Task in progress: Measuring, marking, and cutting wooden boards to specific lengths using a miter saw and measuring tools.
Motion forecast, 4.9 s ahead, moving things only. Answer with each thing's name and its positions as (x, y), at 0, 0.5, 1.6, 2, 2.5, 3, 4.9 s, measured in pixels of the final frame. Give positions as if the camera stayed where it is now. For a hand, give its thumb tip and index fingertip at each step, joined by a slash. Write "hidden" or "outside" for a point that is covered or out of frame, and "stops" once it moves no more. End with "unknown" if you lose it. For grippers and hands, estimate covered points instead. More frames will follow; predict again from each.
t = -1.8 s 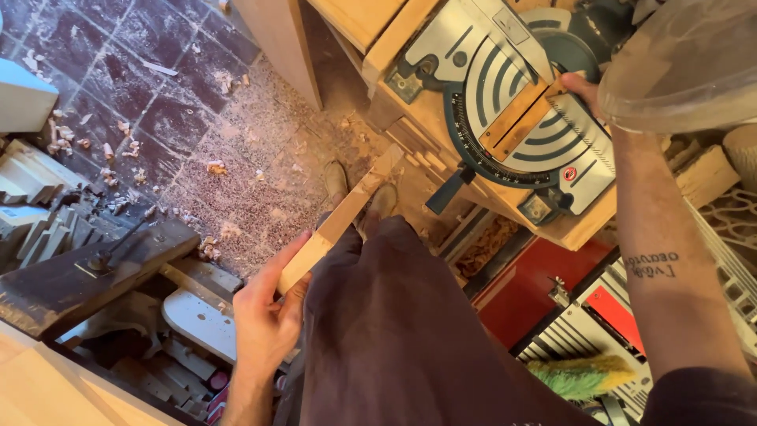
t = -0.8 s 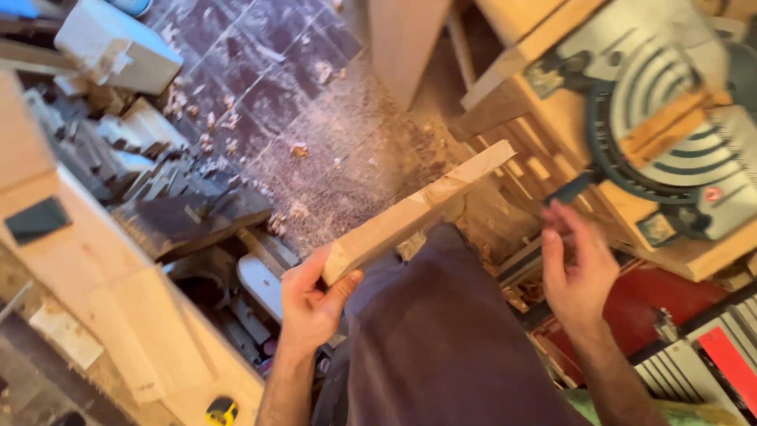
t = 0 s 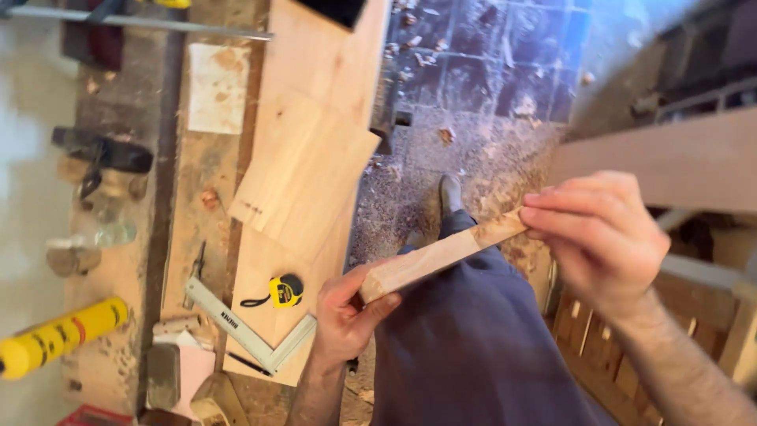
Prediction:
striped wooden panel: (447, 252) (423, 70) outside outside outside outside hidden
wooden panel with dark knots: (304, 175) (304, 175) (304, 175) (297, 185) (455, 124) outside outside
left hand: (396, 296)/(393, 262) (361, 118)/(357, 116) (354, 212)/(355, 207) (341, 244)/(343, 236) (359, 168)/(352, 158) outside outside
right hand: (531, 218)/(527, 218) outside (406, 0)/(411, 36) (350, 161)/(356, 162) (514, 230)/(518, 205) outside outside

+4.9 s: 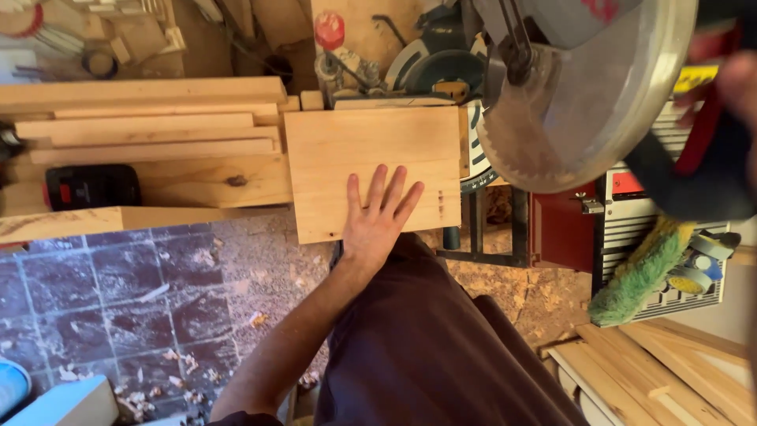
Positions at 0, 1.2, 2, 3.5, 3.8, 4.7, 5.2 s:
wooden panel with dark knots: (374, 173) (372, 164) (372, 164) (372, 162) (371, 161) (375, 167) (439, 251)
miter saw head with blade guard: (591, 89) (547, 122) (553, 119) (532, 120) (531, 118) (575, 106) (567, 94)
left hand: (369, 201)/(420, 180) (374, 191)/(415, 175) (369, 202)/(417, 160) (365, 201)/(415, 160) (367, 201)/(415, 158) (377, 198)/(417, 166) (419, 326)/(473, 266)
right hand: (728, 71)/(707, 78) (572, 178)/(592, 161) (630, 155)/(627, 129) (560, 177)/(580, 169) (555, 183)/(584, 177) (619, 142)/(648, 136) unknown

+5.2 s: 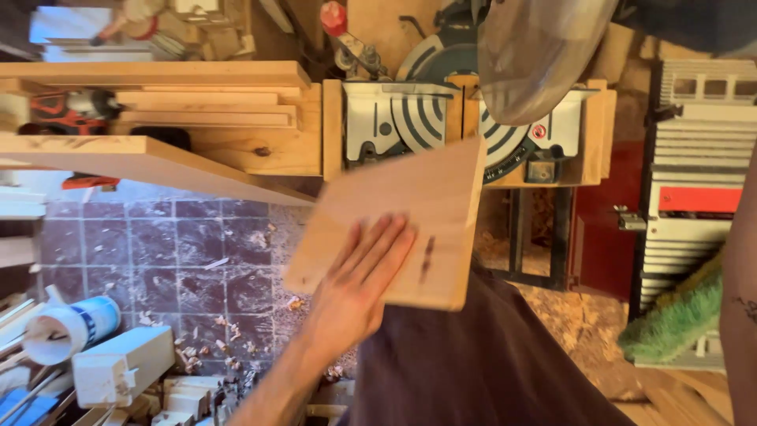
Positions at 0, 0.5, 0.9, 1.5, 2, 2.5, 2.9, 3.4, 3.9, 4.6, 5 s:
wooden panel with dark knots: (396, 225) (402, 328) outside outside outside outside outside outside outside outside outside
miter saw head with blade guard: (548, 92) (507, 67) (507, 67) hidden hidden hidden hidden hidden hidden hidden hidden
left hand: (365, 287)/(407, 233) outside/(368, 384) outside outside outside outside outside outside outside outside outside

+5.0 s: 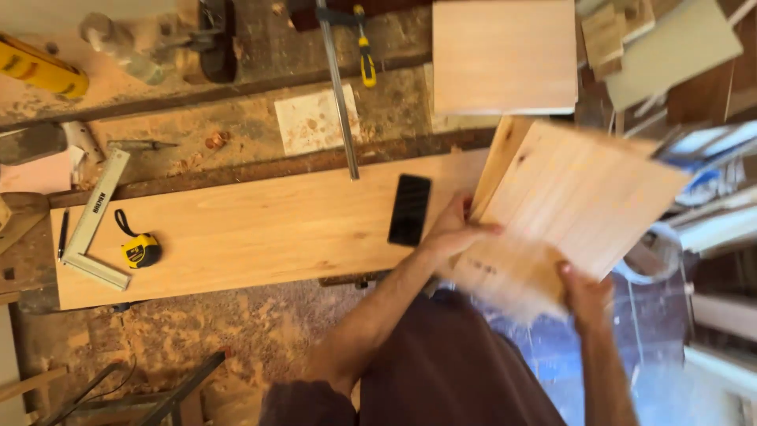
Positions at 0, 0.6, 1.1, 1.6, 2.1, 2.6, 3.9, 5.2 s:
striped wooden panel: (509, 290) (571, 204) (584, 218) hidden hidden hidden hidden hidden
wooden panel with dark knots: (568, 213) (577, 193) (613, 216) (453, 165) (253, 246) (445, 201) (533, 214) (533, 214)
plain wooden panel: (503, 160) (563, 230) (589, 242) hidden hidden hidden hidden hidden
stack of wooden panels: (504, 56) (504, 56) (504, 56) (504, 56) (504, 56) (504, 56) (431, 125) (167, 245)
left hand: (504, 232)/(482, 198) (487, 201)/(475, 146) (498, 214)/(499, 167) (326, 191)/(317, 159) (211, 244)/(195, 234) (421, 172)/(380, 159) (332, 306)/(332, 293) (142, 310)/(136, 301)
right hand: (557, 263)/(577, 268) (552, 242)/(572, 216) (545, 245)/(562, 230) (452, 193)/(472, 189) (411, 208)/(407, 207) (617, 93)/(604, 103) (525, 166)/(506, 140) (233, 216)/(260, 206)

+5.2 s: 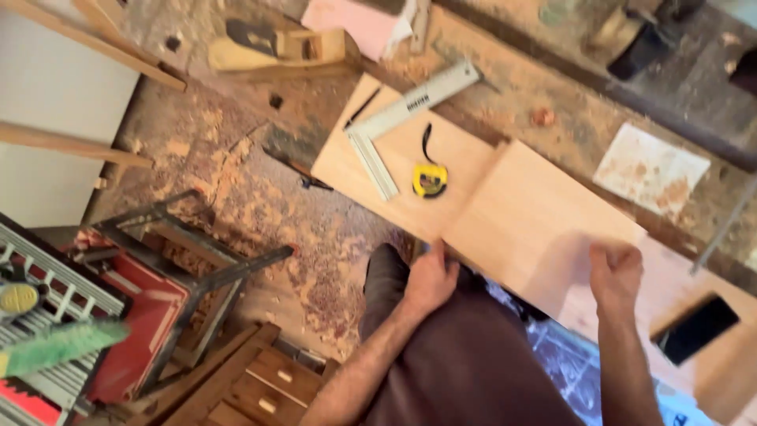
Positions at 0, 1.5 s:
stack of wooden panels: (538, 231) (549, 179)
black pencil: (362, 108) (371, 87)
left hand: (451, 261)/(443, 244) (365, 81)/(363, 76)
right hand: (596, 240)/(618, 245) (370, 150)/(399, 118)

